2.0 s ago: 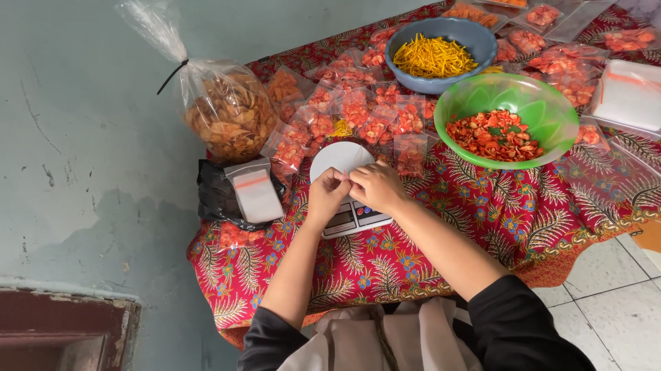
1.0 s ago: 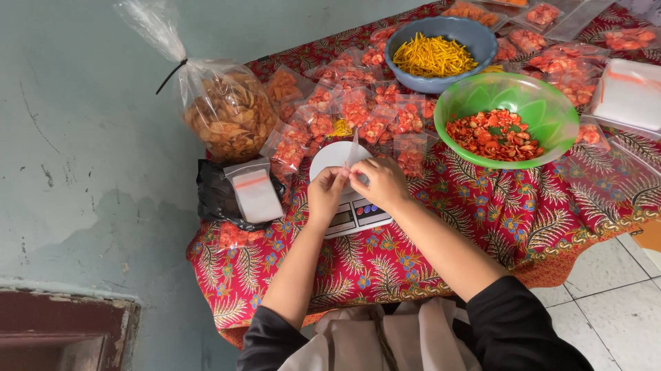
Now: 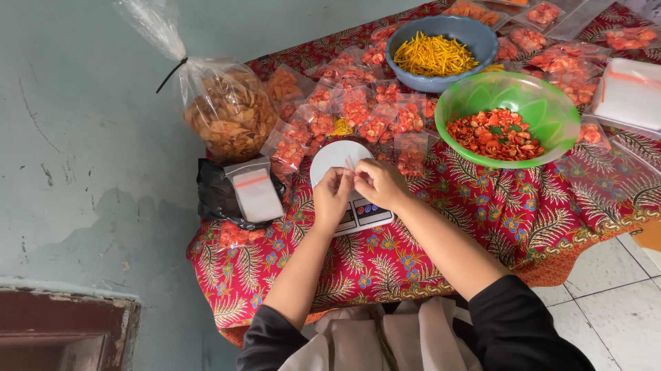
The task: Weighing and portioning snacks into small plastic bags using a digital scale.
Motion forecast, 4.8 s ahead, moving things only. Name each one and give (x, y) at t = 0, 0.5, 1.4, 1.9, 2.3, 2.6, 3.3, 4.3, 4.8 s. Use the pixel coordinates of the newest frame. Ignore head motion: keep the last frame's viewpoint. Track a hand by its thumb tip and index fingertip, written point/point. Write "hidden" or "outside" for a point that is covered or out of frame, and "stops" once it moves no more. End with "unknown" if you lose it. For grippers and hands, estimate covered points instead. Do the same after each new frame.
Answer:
left hand: (348, 175)/(353, 176) (346, 174)/(350, 181) (346, 171)/(352, 186) (347, 170)/(350, 183) (345, 173)/(335, 162) (342, 181)/(338, 158) (329, 165)/(320, 142) (351, 175)/(334, 148) (376, 191)/(345, 151)
right hand: (355, 180)/(358, 180) (353, 179)/(357, 181) (353, 179)/(355, 189) (357, 176)/(358, 188) (357, 173)/(360, 168) (355, 169)/(355, 169) (345, 179)/(332, 160) (359, 169)/(347, 158) (357, 166)/(362, 145)

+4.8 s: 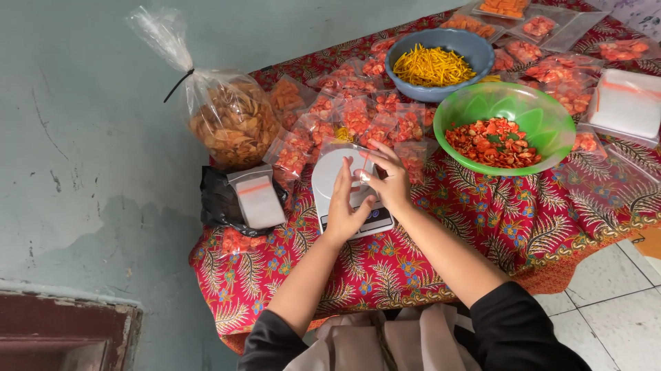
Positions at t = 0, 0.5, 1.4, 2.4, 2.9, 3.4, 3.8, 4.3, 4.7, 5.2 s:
small clear zip bag: (357, 177) (348, 170) (346, 168) (349, 178) (353, 186) stops
left hand: (374, 196)/(343, 157) (336, 184)/(322, 152) (310, 182)/(322, 151) (353, 196)/(351, 168) (358, 199)/(357, 167) (355, 193)/(351, 172) (353, 196)/(352, 177) (354, 194)/(352, 174) (358, 197)/(356, 182) (363, 206)/(355, 165)
right hand: (355, 172)/(360, 151) (353, 174)/(358, 155) (352, 174)/(360, 154) (349, 191)/(350, 180) (348, 191)/(349, 191) (348, 198)/(345, 186) (352, 194)/(350, 193) (355, 198)/(345, 191) (357, 203)/(344, 188) (355, 192)/(354, 190)

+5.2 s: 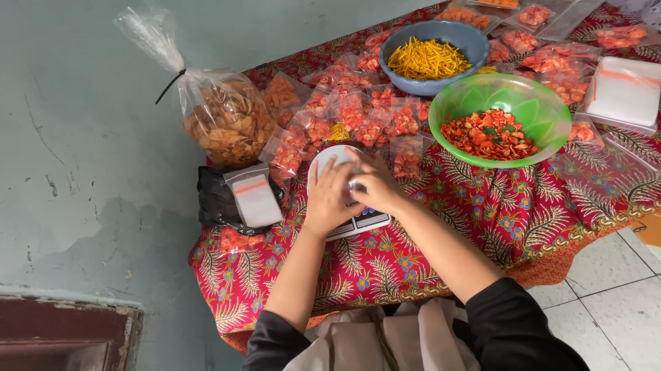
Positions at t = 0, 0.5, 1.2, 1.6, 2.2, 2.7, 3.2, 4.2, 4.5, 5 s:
small clear zip bag: (351, 183) (339, 178) (341, 174) (350, 180) (341, 181) (336, 182) (337, 181) (342, 182) (341, 186) (339, 181)
pinch of red-orange snack chips: hidden hidden hidden hidden hidden hidden hidden (370, 157) (342, 181) hidden
left hand: (362, 203)/(352, 162) (313, 167)/(319, 170) (320, 170)/(305, 155) (359, 199)/(349, 167) (358, 190)/(335, 173) (353, 190)/(331, 171) (354, 192)/(332, 172) (364, 192)/(337, 174) (359, 190)/(338, 173) (354, 189)/(339, 175)
right hand: (353, 189)/(352, 188) (347, 193)/(338, 167) (352, 185)/(348, 163) (353, 195)/(349, 177) (386, 151)/(384, 144) (458, 129)/(451, 120) (459, 129)/(451, 138) (368, 165)/(365, 152) (343, 189)/(340, 178) (342, 190)/(343, 189)

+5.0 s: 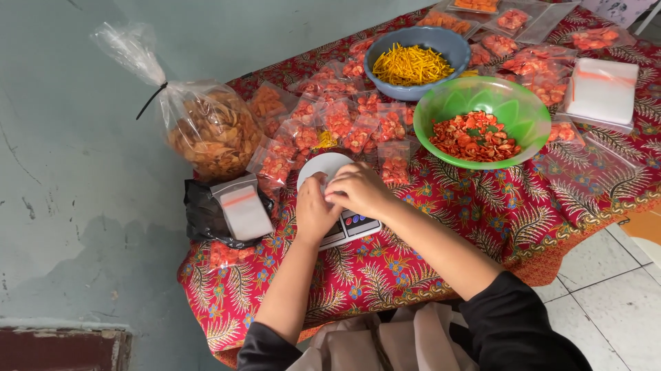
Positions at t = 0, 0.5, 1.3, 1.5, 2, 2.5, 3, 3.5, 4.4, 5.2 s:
pinch of red-orange snack chips: hidden hidden (449, 125) (450, 126) (448, 128) (437, 111) (321, 180) (328, 183) (330, 185) hidden
left hand: (342, 195)/(326, 182) (340, 191)/(318, 177) (340, 190)/(317, 176) (341, 192)/(317, 177) (345, 193)/(320, 176) (351, 194)/(320, 176) (344, 189)/(317, 178) (339, 191)/(316, 179) (340, 188)/(318, 176) (340, 200)/(325, 162)
right hand: (330, 197)/(331, 196) (451, 123)/(457, 121) (453, 126)/(464, 129) (451, 124)/(457, 125) (453, 129)/(455, 130) (439, 115)/(442, 113) (326, 186)/(330, 181) (333, 189)/(336, 184) (326, 192)/(322, 180) (339, 186)/(333, 178)

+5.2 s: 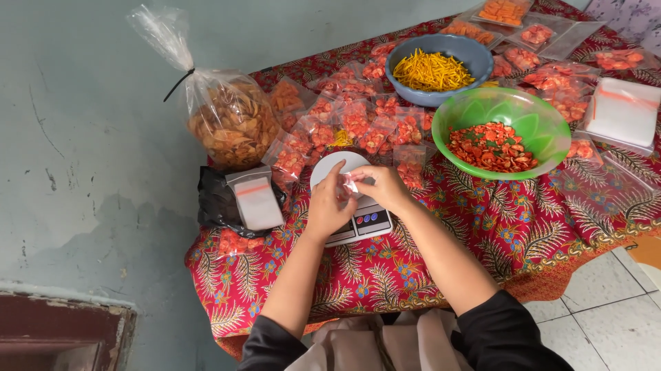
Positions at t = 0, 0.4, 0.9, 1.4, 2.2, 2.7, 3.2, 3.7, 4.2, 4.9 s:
left hand: (354, 201)/(343, 162) (353, 192)/(348, 185) (345, 183)/(343, 173) (355, 190)/(348, 173) (356, 193)/(343, 166) (352, 188)/(341, 173) (349, 184)/(345, 178) (347, 186)/(343, 170) (347, 189)/(345, 181) (329, 174)/(332, 170)
right hand: (354, 187)/(349, 179) (352, 181)/(347, 178) (352, 175)/(351, 165) (358, 170)/(356, 165) (357, 171)/(356, 165) (355, 177)/(355, 171) (356, 172)/(356, 164) (355, 175)/(353, 173) (352, 182)/(354, 176) (358, 175)/(361, 173)

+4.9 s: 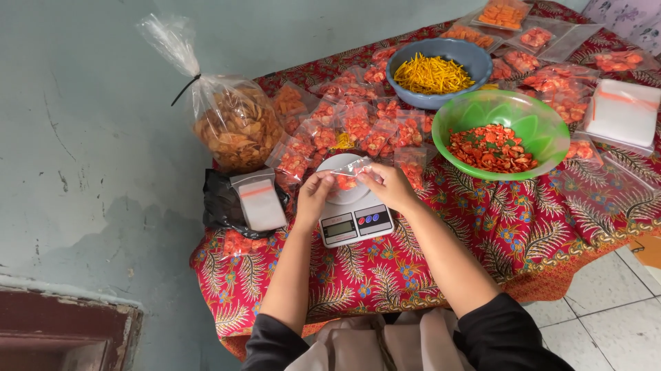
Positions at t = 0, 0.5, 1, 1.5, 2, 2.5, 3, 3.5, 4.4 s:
small clear zip bag: (346, 177) (349, 175) (350, 180) (346, 187) (344, 179) (345, 186) (349, 186) (350, 186) (349, 196)
left hand: (329, 177)/(332, 173) (340, 190)/(331, 170) (342, 197)/(338, 177) (343, 188)/(340, 183) (344, 189)/(337, 173) (342, 190)/(340, 182) (345, 191)/(341, 183) (349, 196)/(345, 185) (359, 209)/(357, 188)
right hand: (358, 177)/(361, 175) (369, 169)/(361, 159) (363, 175)/(362, 175) (358, 178)/(353, 177) (356, 182)/(352, 170) (353, 186)/(348, 182) (358, 179)/(356, 177) (362, 172)/(359, 169) (355, 183)/(352, 187)

